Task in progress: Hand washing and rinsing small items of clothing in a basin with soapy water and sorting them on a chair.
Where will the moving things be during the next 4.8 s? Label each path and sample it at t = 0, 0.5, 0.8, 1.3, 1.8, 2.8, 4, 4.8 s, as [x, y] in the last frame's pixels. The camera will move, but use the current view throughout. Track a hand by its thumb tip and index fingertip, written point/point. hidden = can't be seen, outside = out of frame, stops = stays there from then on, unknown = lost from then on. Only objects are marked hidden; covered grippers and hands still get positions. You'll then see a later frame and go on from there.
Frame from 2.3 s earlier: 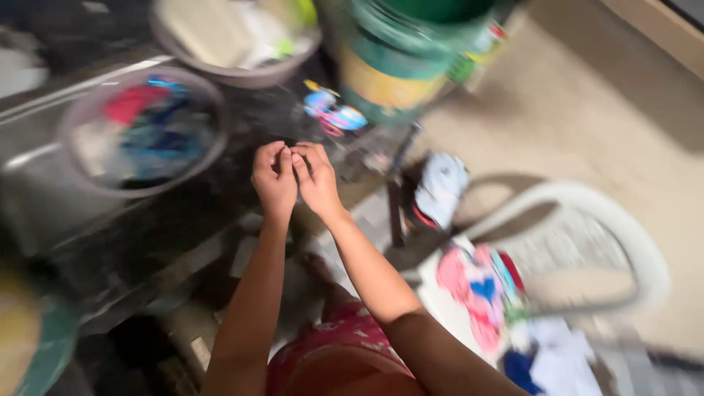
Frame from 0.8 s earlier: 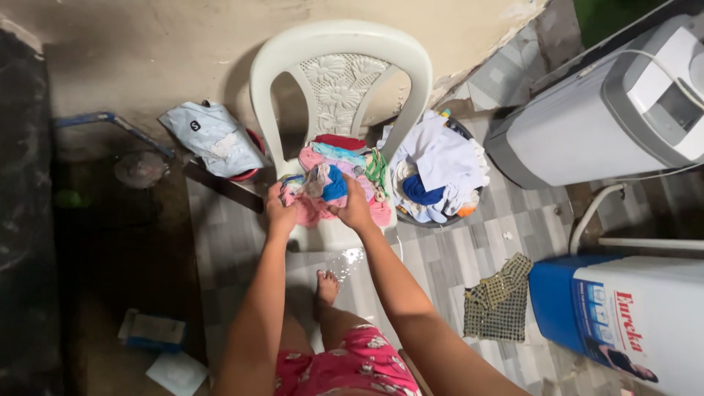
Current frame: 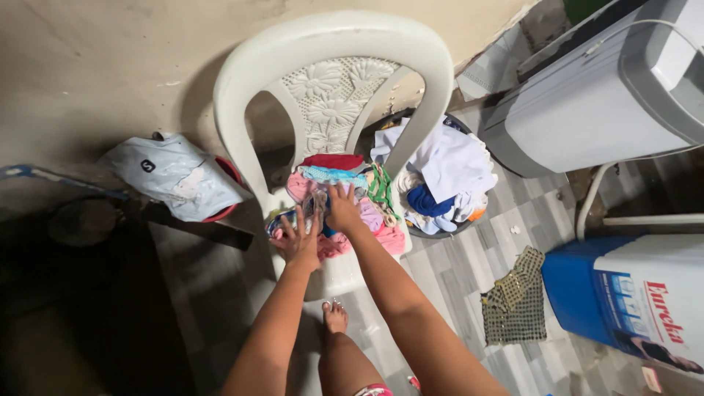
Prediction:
bundle of pink and blue clothes: [324, 218] [330, 220] [329, 218] [335, 238] [286, 369] hidden hidden hidden
left hand: [322, 266]/[317, 211] [312, 247]/[309, 226] [306, 242]/[306, 226] [301, 239]/[290, 225] [212, 312]/[167, 297] unknown
right hand: [327, 217]/[327, 182] [333, 225]/[322, 179] [327, 212]/[324, 194] [359, 210]/[368, 206] [389, 241]/[408, 214] unknown

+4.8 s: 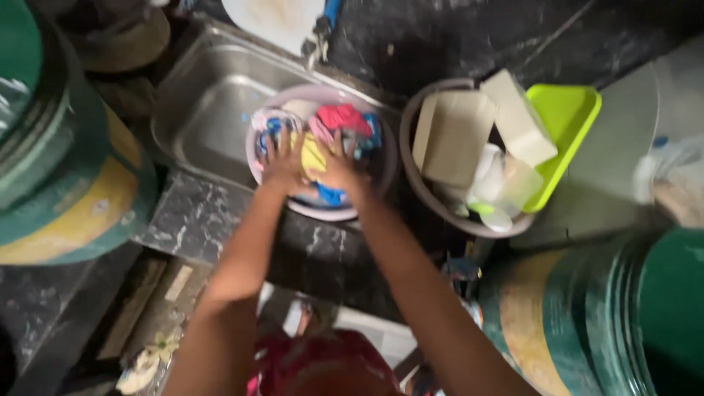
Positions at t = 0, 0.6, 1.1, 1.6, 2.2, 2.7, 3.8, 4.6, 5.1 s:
bundle of pink and blue clothes: [303, 160] [305, 160] [310, 171] [306, 174] [312, 180] [316, 182] [319, 193] [313, 188] [323, 181]
small yellow garment: [310, 154] [313, 160] [318, 171] [312, 167] [319, 171] [326, 175] [324, 172] [319, 172] [332, 169]
left hand: [313, 197]/[301, 129] [312, 201]/[302, 144] [302, 203]/[300, 197] [298, 202]/[297, 194] [302, 192]/[299, 161] [329, 199]/[316, 133] [308, 189]/[304, 190] [300, 150]/[296, 146] [328, 141]/[326, 142]
right hand: [308, 175]/[318, 139] [312, 179]/[320, 146] [322, 191]/[327, 172] [327, 170]/[325, 161] [320, 192]/[320, 155] [335, 196]/[334, 136] [324, 197]/[340, 141] [336, 172]/[329, 164] [352, 154]/[350, 157]

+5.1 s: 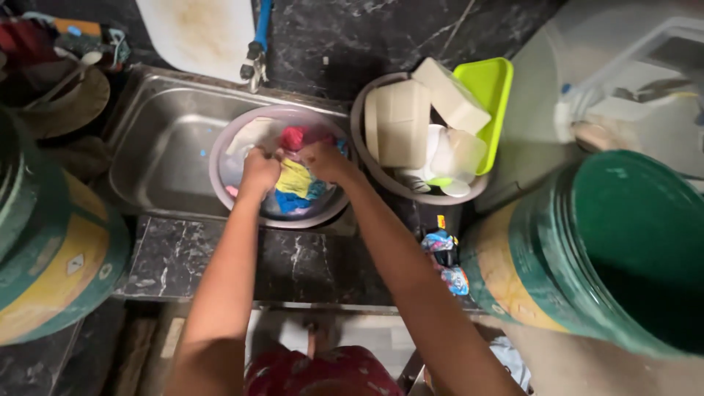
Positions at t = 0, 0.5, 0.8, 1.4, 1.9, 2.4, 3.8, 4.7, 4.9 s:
left hand: [281, 152]/[281, 153] [307, 179]/[302, 169] [315, 176]/[317, 160] [378, 219]/[375, 213] outside outside outside outside outside
right hand: [307, 158]/[306, 162] [322, 189]/[319, 183] [337, 179]/[338, 176] [377, 241]/[373, 227] outside outside outside outside outside

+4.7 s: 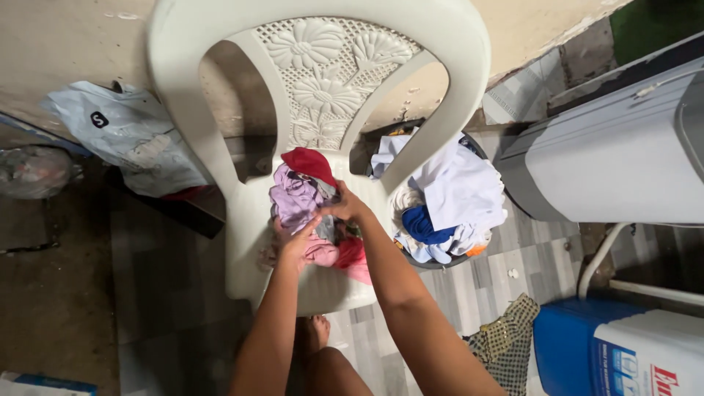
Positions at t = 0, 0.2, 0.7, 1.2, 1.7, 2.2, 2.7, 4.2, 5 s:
bundle of red, lilac and grey clothes: [312, 209] [314, 212] [298, 235] [242, 262] hidden hidden hidden hidden hidden
left hand: [320, 220]/[277, 217] [319, 217]/[285, 217] [297, 234]/[302, 227] [253, 287]/[230, 228] unknown
right hand: [316, 214]/[333, 179] [320, 219]/[330, 189] [303, 247]/[293, 210] [280, 307]/[265, 199] unknown

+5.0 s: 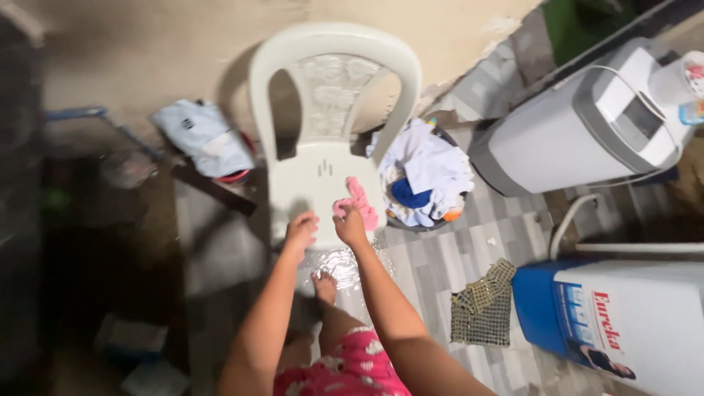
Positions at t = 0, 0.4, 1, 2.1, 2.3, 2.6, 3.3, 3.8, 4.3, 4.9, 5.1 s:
small pink garment: [360, 204] [355, 200] [353, 191] outside outside hidden outside outside outside outside outside
left hand: [314, 220]/[314, 212] [345, 210]/[344, 208] [343, 195]/[341, 195] outside outside unknown
right hand: [333, 214]/[339, 203] [352, 217]/[355, 207] [345, 215]/[341, 207] unknown

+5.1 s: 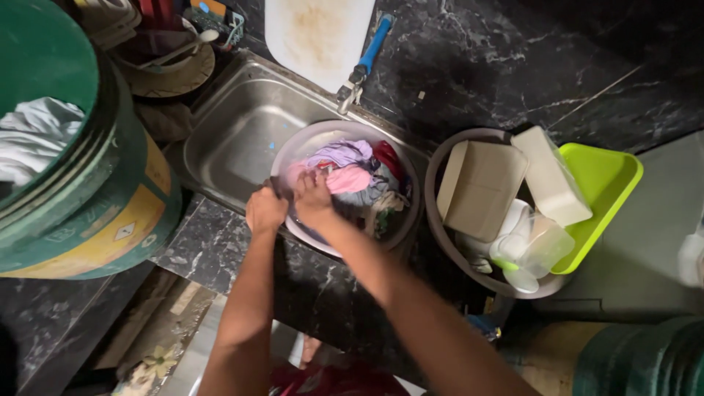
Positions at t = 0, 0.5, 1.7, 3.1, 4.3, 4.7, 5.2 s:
bundle of red, lilac and grey clothes: [354, 185] [350, 185] [341, 192] [330, 196] [337, 187] [338, 187] [331, 182]
small pink garment: [333, 179] [299, 188] [296, 180] [282, 195] [285, 182] [307, 210] [307, 210]
left hand: [280, 197]/[270, 190] [279, 189]/[271, 187] [339, 225]/[318, 163] [334, 213]/[330, 179] [330, 219]/[338, 194] [317, 142]/[308, 132] [305, 165]/[292, 157]
right hand: [301, 200]/[300, 181] [323, 212]/[298, 206] [328, 203]/[332, 184] [324, 169]/[340, 158] [302, 185]/[309, 152] [310, 180]/[313, 162] [327, 180]/[342, 161]

